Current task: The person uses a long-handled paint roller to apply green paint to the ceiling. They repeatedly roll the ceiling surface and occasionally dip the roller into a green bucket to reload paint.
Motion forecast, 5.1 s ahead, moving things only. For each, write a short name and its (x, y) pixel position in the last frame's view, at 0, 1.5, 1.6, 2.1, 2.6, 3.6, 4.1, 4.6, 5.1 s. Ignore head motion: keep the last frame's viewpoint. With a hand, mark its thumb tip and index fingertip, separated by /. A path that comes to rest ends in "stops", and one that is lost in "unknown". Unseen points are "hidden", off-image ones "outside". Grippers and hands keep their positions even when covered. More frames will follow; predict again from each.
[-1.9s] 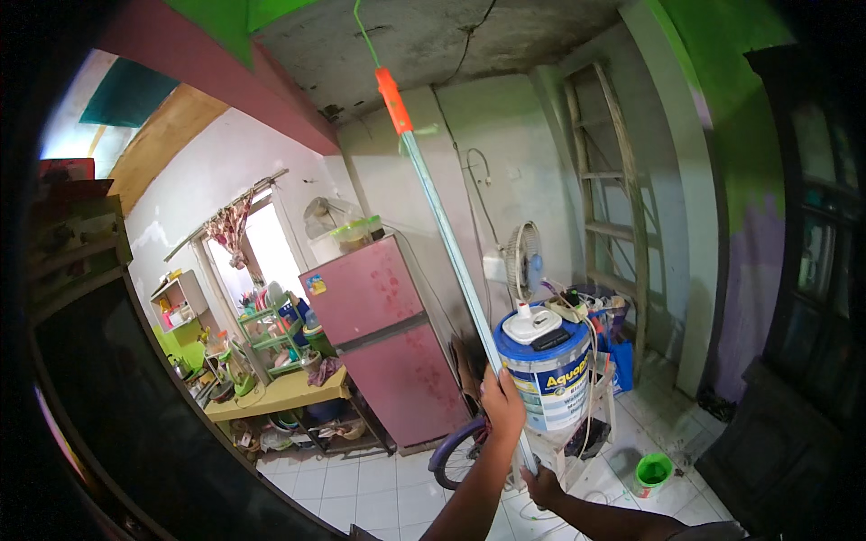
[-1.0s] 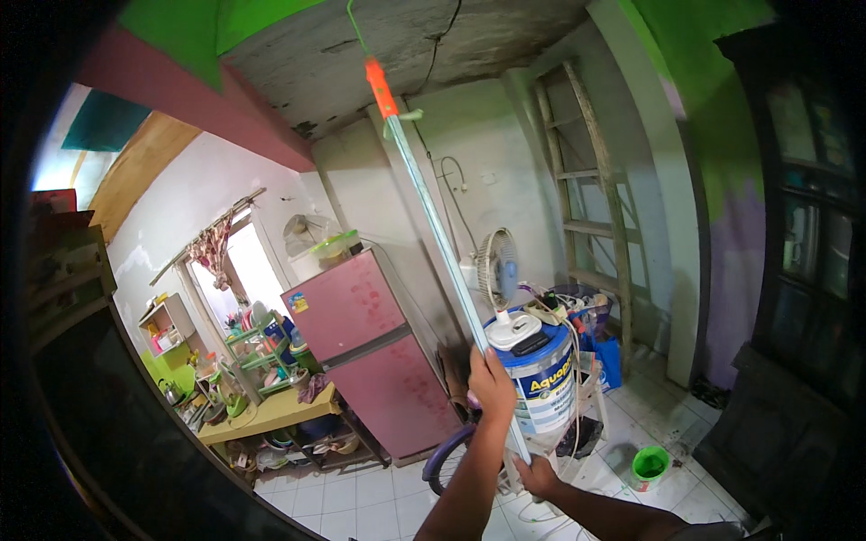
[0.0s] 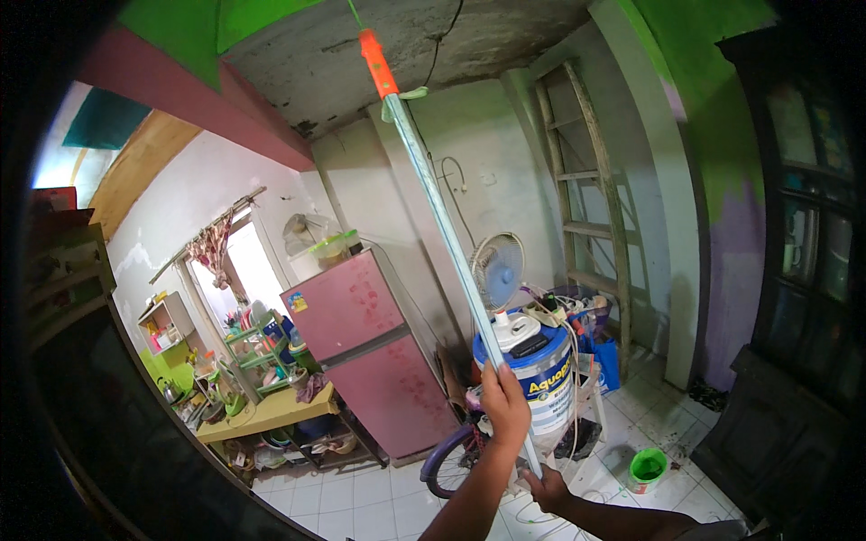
long-handled paint roller: (440, 214) (467, 195) (473, 214) (446, 165) (446, 119) outside outside (481, 131) (522, 184)
left hand: (503, 369)/(504, 362) (522, 321)/(520, 320) (531, 342)/(529, 339) (490, 262)/(492, 266) (491, 206)/(499, 208) (456, 290)/(454, 283) (477, 302)/(473, 293) (516, 302)/(519, 297) (589, 333)/(579, 307)
right hand: (526, 474)/(527, 469) (540, 437)/(543, 437) (548, 449)/(548, 452) (522, 408)/(526, 418) (546, 405)/(561, 364) (419, 18)/(425, 14) (439, 43)/(446, 37) (579, 388)/(598, 341) (620, 501)/(632, 474)

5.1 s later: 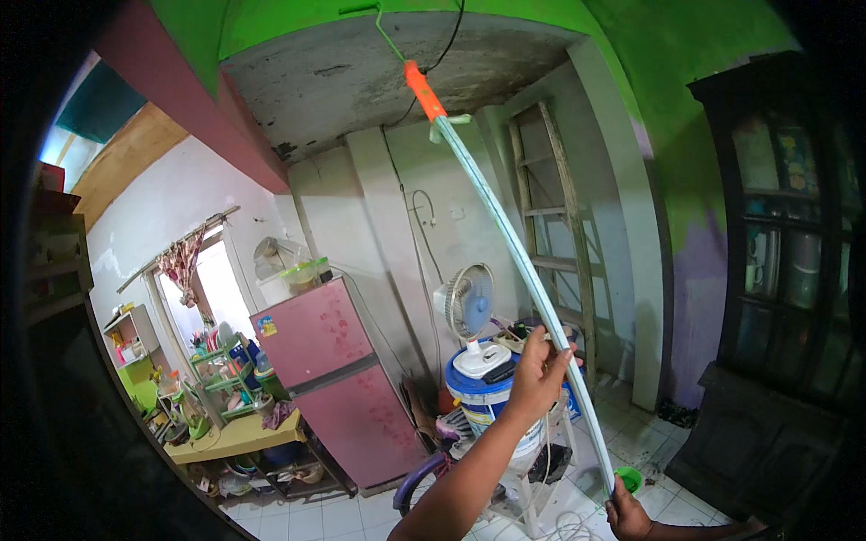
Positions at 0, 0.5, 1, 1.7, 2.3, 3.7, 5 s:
long-handled paint roller: (501, 216) (461, 212) (405, 134) (361, 21) (406, 79) (441, 199) (334, 47)
left hand: (565, 348)/(555, 326) (515, 319)/(494, 291) (459, 334)/(439, 317) (407, 351)/(398, 338) (456, 352)/(448, 339) (501, 340)/(477, 320) (439, 364)/(433, 355)
right hand: (605, 509)/(614, 481) (572, 507)/(579, 476) (483, 333)/(495, 281) (383, 64)/(385, 60) (491, 227)/(498, 187) (539, 453)/(553, 413) (365, 110)/(372, 105)

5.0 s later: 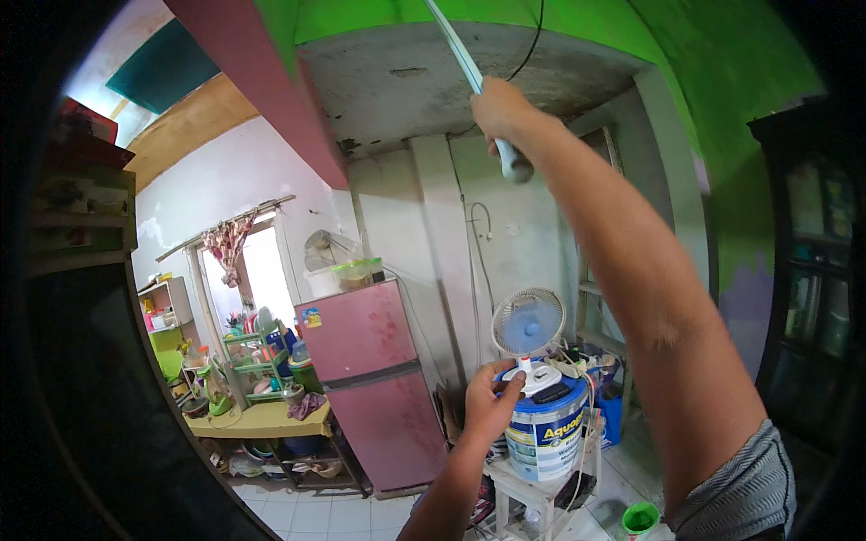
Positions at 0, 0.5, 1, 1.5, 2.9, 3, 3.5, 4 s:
long-handled paint roller: (451, 38) (510, 145) (555, 231) (550, 262) (368, 181) (364, 154) (346, 35) (339, 37)
left hand: (522, 375)/(514, 366) (542, 364)/(536, 356) (584, 347)/(592, 347) (610, 373)/(609, 353) (418, 327)/(383, 303) (406, 327)/(371, 303) (361, 325)/(341, 305) (372, 340)/(354, 320)
right hand: (479, 108)/(483, 104) (581, 366)/(599, 321) (631, 514)/(651, 477) outside/(650, 519) (433, 395)/(438, 401) (418, 343)/(423, 342) (358, 101)/(364, 115) (364, 117)/(370, 134)

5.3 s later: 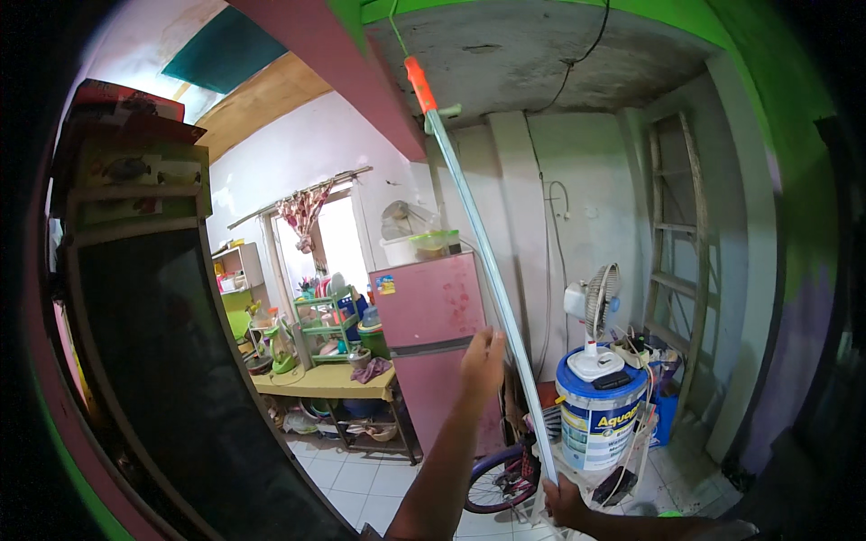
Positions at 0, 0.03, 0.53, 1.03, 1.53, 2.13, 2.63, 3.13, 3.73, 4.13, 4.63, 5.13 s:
long-handled paint roller: (476, 227) (480, 233) (471, 194) (501, 251) (503, 240) (456, 119) (439, 15) (444, 68) (491, 249) (483, 245) (478, 251) (500, 248)
left hand: (497, 335)/(491, 329) (502, 337)/(497, 332) (508, 309)/(493, 288) (541, 352)/(543, 344) (539, 336)/(543, 329) (480, 305)/(452, 283) (462, 304)/(444, 287) (474, 308)/(458, 292) (507, 326)/(506, 322) (512, 322)/(518, 324) (508, 332)/(516, 332) (532, 352)/(538, 347)
right hand: (544, 476)/(544, 483) (546, 483)/(547, 489) (523, 416)/(521, 429) (560, 526)/(564, 522) (560, 518)/(556, 526) (490, 284)/(492, 310) (458, 64)/(462, 96) (486, 201)/(496, 231) (552, 516)/(555, 518) (547, 517)/(553, 517) (542, 517)/(548, 514) (559, 519)/(549, 530)

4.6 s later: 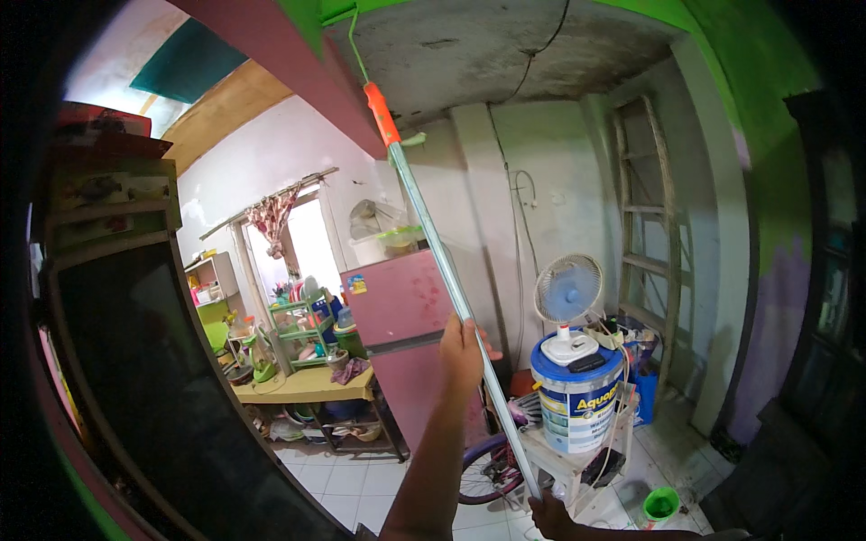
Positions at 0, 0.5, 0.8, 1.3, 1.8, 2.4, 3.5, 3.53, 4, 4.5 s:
long-handled paint roller: (436, 246) (457, 241) (443, 251) (426, 232) (398, 116) (366, 30) (423, 169) (428, 178) (470, 252) (523, 236)
left hand: (469, 322)/(478, 321) (494, 339)/(500, 334) (475, 330)/(477, 321) (459, 313)/(436, 294) (451, 332)/(423, 310) (419, 323)/(395, 306) (465, 333)/(449, 321) (466, 334)/(451, 323) (498, 321)/(504, 312) (575, 357)/(574, 340)
right hand: (529, 504)/(535, 501) (546, 505)/(538, 517) (527, 508)/(522, 514) (507, 496)/(510, 491) (447, 277)/(458, 265) (382, 105)/(392, 110) (505, 397)/(510, 371) (510, 413)/(515, 387) (570, 519)/(569, 508) (595, 528)/(587, 525)

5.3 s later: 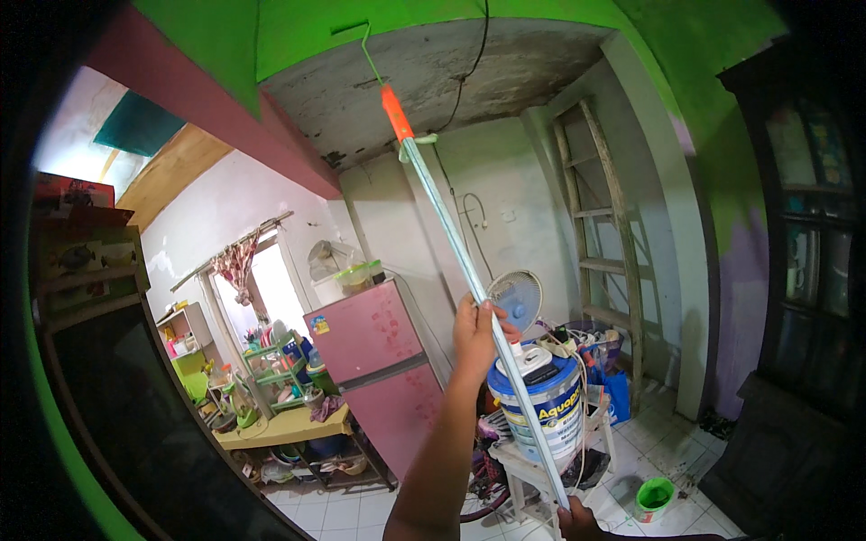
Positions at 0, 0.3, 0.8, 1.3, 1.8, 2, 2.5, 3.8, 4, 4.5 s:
long-handled paint roller: (457, 246) (439, 210) (381, 103) (335, 46) (406, 173) (440, 222) (478, 247) (415, 67) (428, 50) (488, 106)
left hand: (489, 303)/(488, 295) (468, 310)/(446, 298) (416, 382)/(404, 369) (405, 400)/(393, 387) (456, 407)/(450, 394) (479, 392)/(480, 384) (524, 347)/(529, 332) (423, 352)/(406, 334) (406, 360)/(391, 344) (452, 367)/(441, 352)
right hand: (559, 514)/(561, 502) (530, 453)/(534, 447) (434, 227)/(443, 227) (349, 101)/(361, 101) (492, 378)/(502, 336) (529, 474)/(541, 437) (568, 523)/(576, 499) (454, 152)/(464, 124) (452, 99)/(459, 77) (570, 258)/(575, 221)

